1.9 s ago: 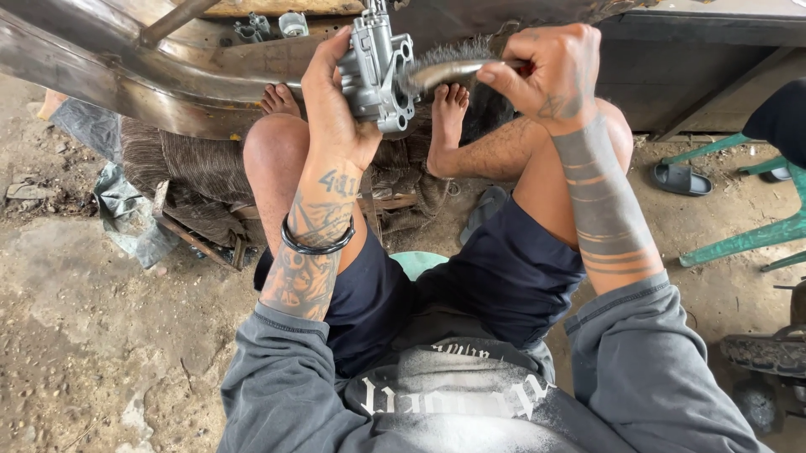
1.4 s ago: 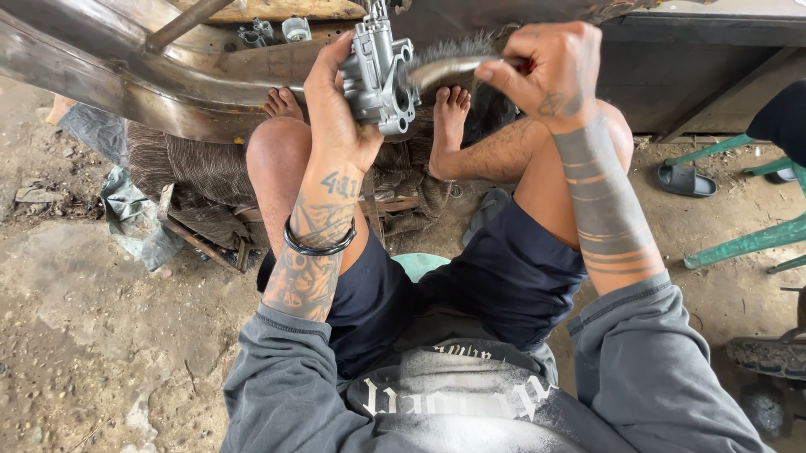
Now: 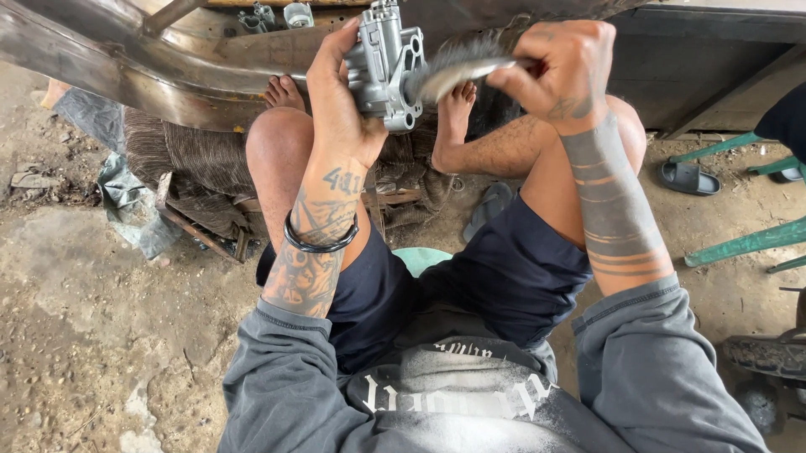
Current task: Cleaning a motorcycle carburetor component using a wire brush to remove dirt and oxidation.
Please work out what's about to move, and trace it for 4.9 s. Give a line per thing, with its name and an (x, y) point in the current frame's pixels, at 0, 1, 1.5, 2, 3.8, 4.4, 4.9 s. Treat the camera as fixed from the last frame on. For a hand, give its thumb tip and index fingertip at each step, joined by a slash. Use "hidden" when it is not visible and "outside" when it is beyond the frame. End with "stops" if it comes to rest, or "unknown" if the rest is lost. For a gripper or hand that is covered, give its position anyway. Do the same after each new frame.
silver metal carburetor body: (387, 68) (374, 83) (355, 65) (319, 63) (319, 69) (326, 86) (327, 88)
wire brush with red handle: (489, 63) (545, 48) (477, 34) (485, 83) (415, 164) (429, 198) (421, 203)
left hand: (354, 25)/(369, 34) (329, 49)/(326, 77) (305, 44)/(321, 8) (263, 56)/(277, 11) (276, 62)/(291, 8) (267, 60)/outside (282, 62)/(296, 12)
right hand: (492, 76)/(531, 78) (543, 5)/(542, 28) (478, 74)/(466, 95) (508, 146)/(506, 151) (432, 201)/(444, 211) (442, 213)/(452, 228) (442, 214)/(453, 227)

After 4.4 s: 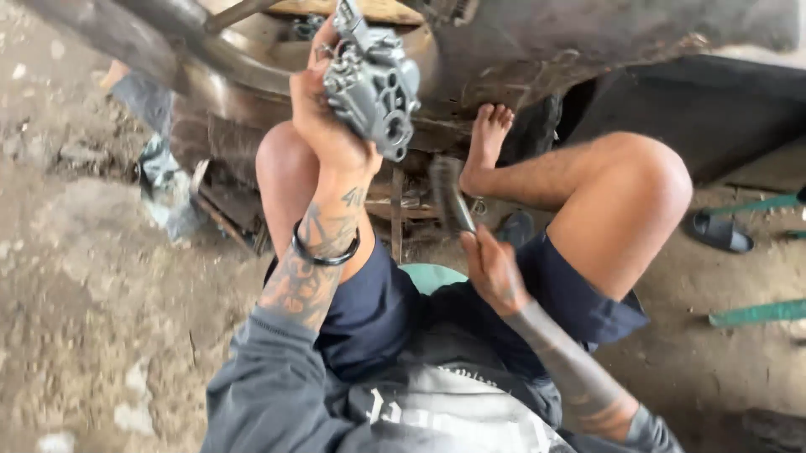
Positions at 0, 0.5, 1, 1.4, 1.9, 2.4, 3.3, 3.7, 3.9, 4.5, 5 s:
silver metal carburetor body: (373, 86) (372, 89) (352, 77) (368, 81) (351, 76) (346, 73) (316, 79) (310, 95) (336, 90) (360, 61) (385, 75)
wire brush with red handle: (456, 208) (447, 212) (437, 203) (438, 112) (427, 108) (420, 84) (482, 131) (474, 166) (532, 107) outside (467, 42)
left hand: (321, 55)/outside (333, 59)/(352, 13) (308, 62)/(332, 3) (317, 70)/(339, 13) (301, 67)/(316, 16) (303, 71)/(311, 20) (263, 70)/(283, 36) (262, 77)/(293, 47) (300, 76)/(344, 51) (318, 51)/(349, 33) (345, 44)/(377, 45)
right hand: (467, 224)/(475, 240) (466, 225)/(476, 239) (458, 223)/(464, 233) (463, 174)/(468, 182) (476, 154)/(473, 167) (449, 145)/(448, 152) (485, 185)/(486, 213) (490, 198)/(485, 213) (531, 147)/(515, 168) (546, 18)/(527, 23) (490, 79)/(493, 122)

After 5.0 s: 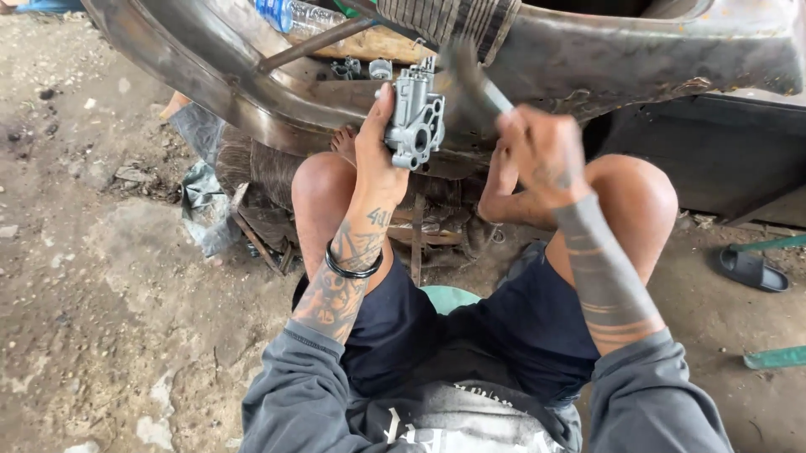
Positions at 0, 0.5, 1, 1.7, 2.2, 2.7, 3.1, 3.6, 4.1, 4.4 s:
wire brush with red handle: (485, 91) (462, 161) (451, 173) (469, 146) (467, 136) (448, 164) (471, 127) (474, 127) (477, 118) (483, 120)
left hand: (383, 91)/(409, 92) (379, 97)/(407, 75) (373, 99)/(402, 78) (384, 105)/(395, 86) (369, 95)/(400, 81) (371, 93)/(385, 79) (384, 113)/(382, 88) (378, 96)/(394, 89) stops
right hand: (504, 121)/(507, 157) (500, 158)/(504, 167) (492, 166)/(500, 174) (499, 141)/(499, 169) (490, 146)/(508, 170) (480, 152)/(496, 173) (491, 146)/(504, 163) (498, 143)/(511, 160) (493, 142)/(512, 165) (500, 138)/(514, 160)

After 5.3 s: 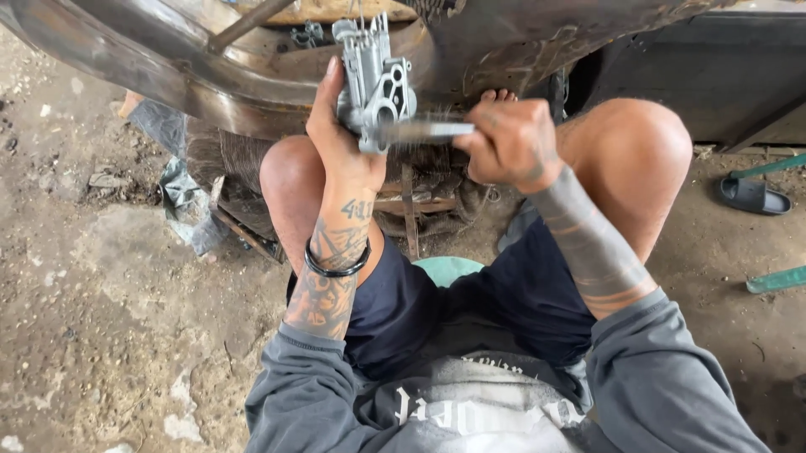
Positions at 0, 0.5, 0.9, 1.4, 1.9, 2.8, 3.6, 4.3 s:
silver metal carburetor body: (375, 86) (374, 83) (374, 85) (377, 86) (366, 85) (359, 82) (363, 90) (368, 89)
wire brush with red handle: (438, 130) (443, 120) (439, 130) (442, 124) (446, 115) (472, 102) (466, 123) (457, 132)
left hand: (334, 68)/(359, 60) (332, 66)/(350, 57) (333, 68)/(354, 55) (335, 70)/(357, 60) (327, 67)/(346, 59) (317, 67)/(332, 55) (316, 63)/(336, 48) (322, 67)/(344, 51)
right hand: (461, 136)/(481, 138) (465, 140)/(487, 144) (463, 140)/(487, 142) (465, 140)/(490, 139) (470, 129)/(494, 126) (493, 115)/(514, 107) (496, 130)/(525, 144) (488, 133)/(503, 159)

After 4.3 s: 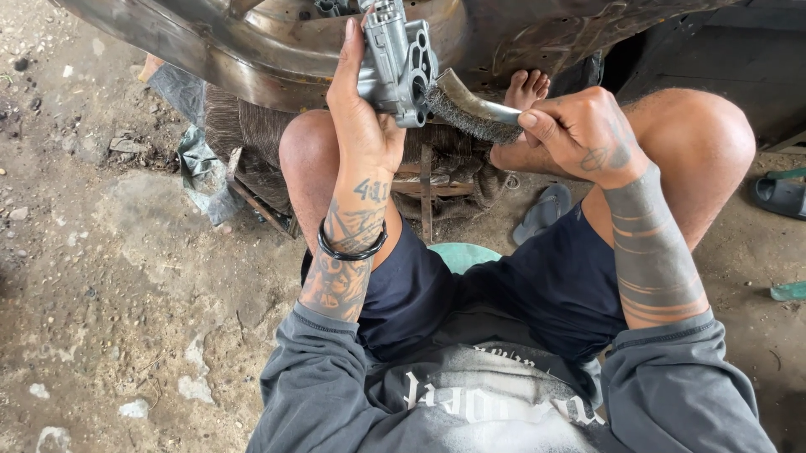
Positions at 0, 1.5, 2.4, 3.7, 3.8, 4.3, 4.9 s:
silver metal carburetor body: (398, 63) (405, 68) (410, 72) stops
left hand: (352, 36)/(375, 19) (364, 35)/(391, 25) (370, 39)/(379, 17) (372, 36)/(392, 22) stops
right hand: (522, 116)/(535, 146) (524, 117)/(552, 143) (524, 121)/(541, 138) (525, 123)/(545, 138) (524, 124)/(556, 141) (524, 123)/(539, 140) (522, 127)/(544, 145)

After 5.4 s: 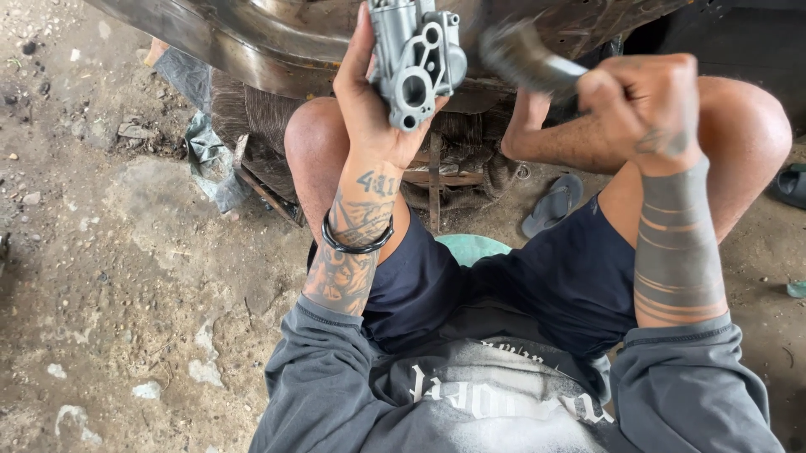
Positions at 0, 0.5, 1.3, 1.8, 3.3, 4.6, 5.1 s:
silver metal carburetor body: (414, 60) (401, 73) (396, 80) (395, 71) (396, 70) (418, 80) (422, 86)
wire brush with red handle: (552, 72) (623, 32) (592, 55) (567, 83) (530, 109) (509, 136) (509, 138)
left hand: (367, 14)/(419, 14) (338, 26)/(405, 5) (316, 33)/outside (317, 29)/outside (322, 41)/outside (348, 46)/(416, 11) (352, 47)/(427, 15)
right hand: (586, 77)/(592, 114) (643, 57)/(626, 74) (612, 84)/(625, 85) (586, 103)/(603, 87) (542, 126)/(581, 106) (525, 154)/(555, 124) (530, 149)/(559, 138)

